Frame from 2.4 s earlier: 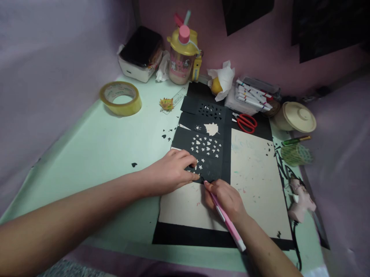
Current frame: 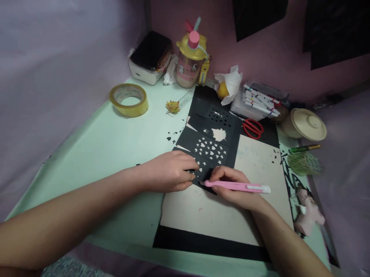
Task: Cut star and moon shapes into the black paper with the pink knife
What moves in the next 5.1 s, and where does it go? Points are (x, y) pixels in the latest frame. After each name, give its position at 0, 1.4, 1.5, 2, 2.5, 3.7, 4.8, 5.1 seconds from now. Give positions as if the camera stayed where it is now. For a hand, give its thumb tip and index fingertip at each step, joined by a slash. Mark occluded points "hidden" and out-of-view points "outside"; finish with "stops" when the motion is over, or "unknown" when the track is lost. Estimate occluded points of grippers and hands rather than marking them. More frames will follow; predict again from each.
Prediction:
pink craft knife: (236, 186) (231, 183) (231, 182) (228, 170) stops
black paper with cutouts: (210, 145) (220, 150) stops
left hand: (193, 180)/(191, 181) (190, 186)/(190, 183) (190, 186)/(190, 182) stops
right hand: (212, 186)/(212, 186) (208, 181)/(207, 183) (208, 180)/(207, 182) (207, 178)/(207, 178) stops

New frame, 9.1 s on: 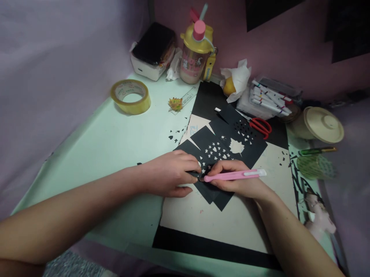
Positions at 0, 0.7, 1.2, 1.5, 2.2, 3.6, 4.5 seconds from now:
pink craft knife: (234, 175) (233, 177) (234, 176) (238, 179) (242, 209) (235, 204) (235, 204)
left hand: (192, 189)/(191, 186) (191, 189)/(194, 185) (191, 188)/(194, 186) (191, 188)/(195, 185) (193, 186)/(199, 183) stops
right hand: (211, 181)/(210, 180) (210, 182)/(209, 181) (212, 181)/(211, 180) (214, 182)/(214, 181) (217, 191)/(216, 189) (210, 187)/(209, 188) (210, 187)/(208, 187)

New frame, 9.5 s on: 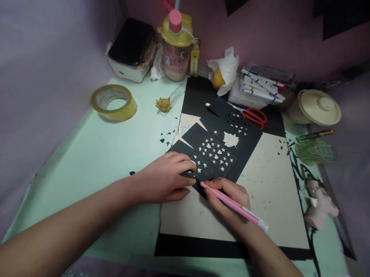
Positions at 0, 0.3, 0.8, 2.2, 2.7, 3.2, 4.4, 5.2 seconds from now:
pink craft knife: (233, 205) (232, 205) (232, 205) (214, 196) (212, 196) (212, 189) (210, 195) (287, 188)
left hand: (189, 189)/(194, 185) (188, 189)/(195, 185) (189, 189)/(195, 185) (195, 184)/(195, 167) (195, 183)/(195, 166) (196, 185)/(195, 166) stops
right hand: (207, 189)/(205, 190) (207, 190)/(204, 190) (207, 191)/(204, 190) (199, 180)/(199, 177) (200, 180)/(198, 174) (200, 176)/(199, 171) (199, 180)/(194, 179) (265, 166)/(275, 164)

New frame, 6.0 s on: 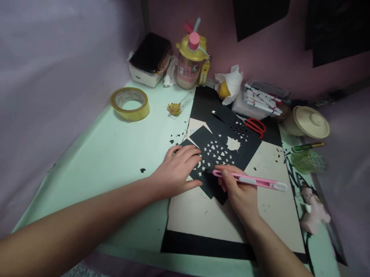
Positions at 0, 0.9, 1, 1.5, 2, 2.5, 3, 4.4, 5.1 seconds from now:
pink craft knife: (247, 179) (233, 198) (233, 198) (234, 201) (235, 198) (236, 197) (233, 197) (244, 182) (248, 180)
black paper with cutouts: (222, 150) (221, 150) (221, 150) (221, 150) (221, 150) (221, 150) (221, 150) (226, 153) (233, 156)
left hand: (200, 181)/(201, 162) (200, 181)/(201, 163) (200, 181)/(201, 162) (200, 182)/(202, 162) (201, 182)/(202, 162) (201, 183)/(202, 162) (200, 182)/(202, 162) (189, 157)/(194, 140) (203, 154)/(201, 153)
right hand: (220, 169)/(215, 168) (206, 181)/(207, 183) (206, 182)/(206, 183) (207, 182)/(208, 184) (207, 181)/(208, 184) (207, 180)/(208, 183) (206, 180)/(208, 182) (219, 170)/(221, 174) (224, 169)/(225, 172)

